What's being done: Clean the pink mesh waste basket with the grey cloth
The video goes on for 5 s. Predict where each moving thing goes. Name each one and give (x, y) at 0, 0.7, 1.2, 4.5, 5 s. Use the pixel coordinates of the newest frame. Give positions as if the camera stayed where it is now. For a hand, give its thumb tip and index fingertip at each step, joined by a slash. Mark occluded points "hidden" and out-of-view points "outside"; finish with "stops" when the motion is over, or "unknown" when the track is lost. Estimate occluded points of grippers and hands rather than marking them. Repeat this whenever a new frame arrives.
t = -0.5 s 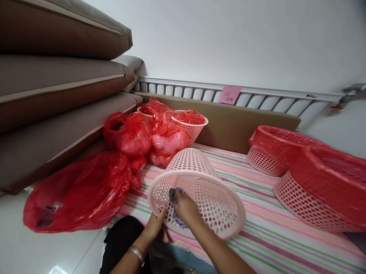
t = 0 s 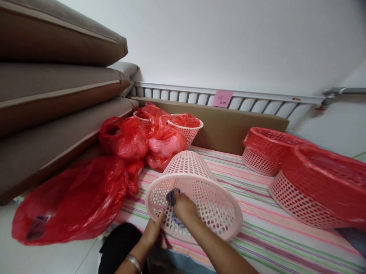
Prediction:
grey cloth: (172, 199) (175, 189) (167, 211) (183, 192) (174, 206)
left hand: (165, 210)/(167, 214) (162, 207)/(166, 217) (163, 208)/(166, 216) (172, 219)/(169, 215) (173, 220)/(169, 213)
right hand: (179, 202)/(176, 194) (179, 192)/(176, 183) (176, 217)/(171, 209) (183, 178)/(182, 173) (181, 214)/(176, 205)

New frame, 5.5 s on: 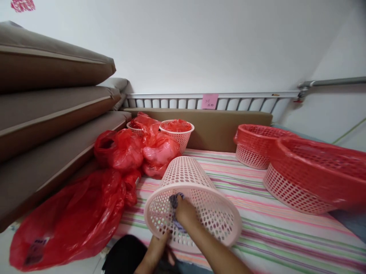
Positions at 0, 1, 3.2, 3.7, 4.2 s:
grey cloth: (174, 202) (173, 212) (173, 200) (173, 200) (170, 219)
left hand: (173, 226)/(168, 218) (172, 227)/(167, 219) (171, 229)/(172, 231) unknown
right hand: (181, 206)/(178, 200) (180, 218)/(174, 209) (178, 202)/(175, 194) (174, 194)/(173, 188) (179, 227)/(174, 219)

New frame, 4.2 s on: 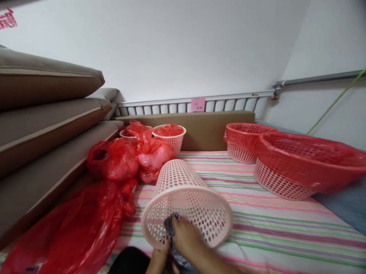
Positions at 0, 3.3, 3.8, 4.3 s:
pink mesh waste basket: (184, 203) (176, 203) (179, 204) (181, 203)
grey cloth: (170, 225) (170, 218) (170, 210) (173, 205)
right hand: (180, 231)/(174, 224) (177, 230)/(174, 217) (177, 214)/(173, 207) (169, 191)/(166, 185)

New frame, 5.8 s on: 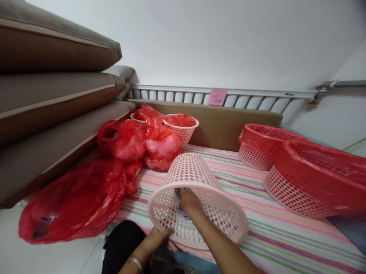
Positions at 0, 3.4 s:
pink mesh waste basket: (194, 201) (182, 196)
grey cloth: (178, 196) (172, 213)
left hand: (174, 227)/(175, 227) (159, 213)/(157, 206)
right hand: (184, 200)/(181, 192) (181, 222)/(174, 210)

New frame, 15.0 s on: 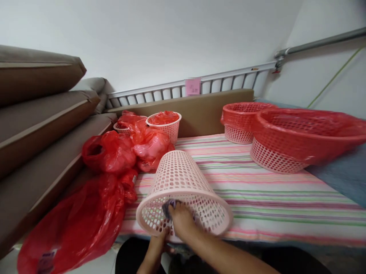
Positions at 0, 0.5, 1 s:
grey cloth: (168, 209) (171, 202) (175, 196)

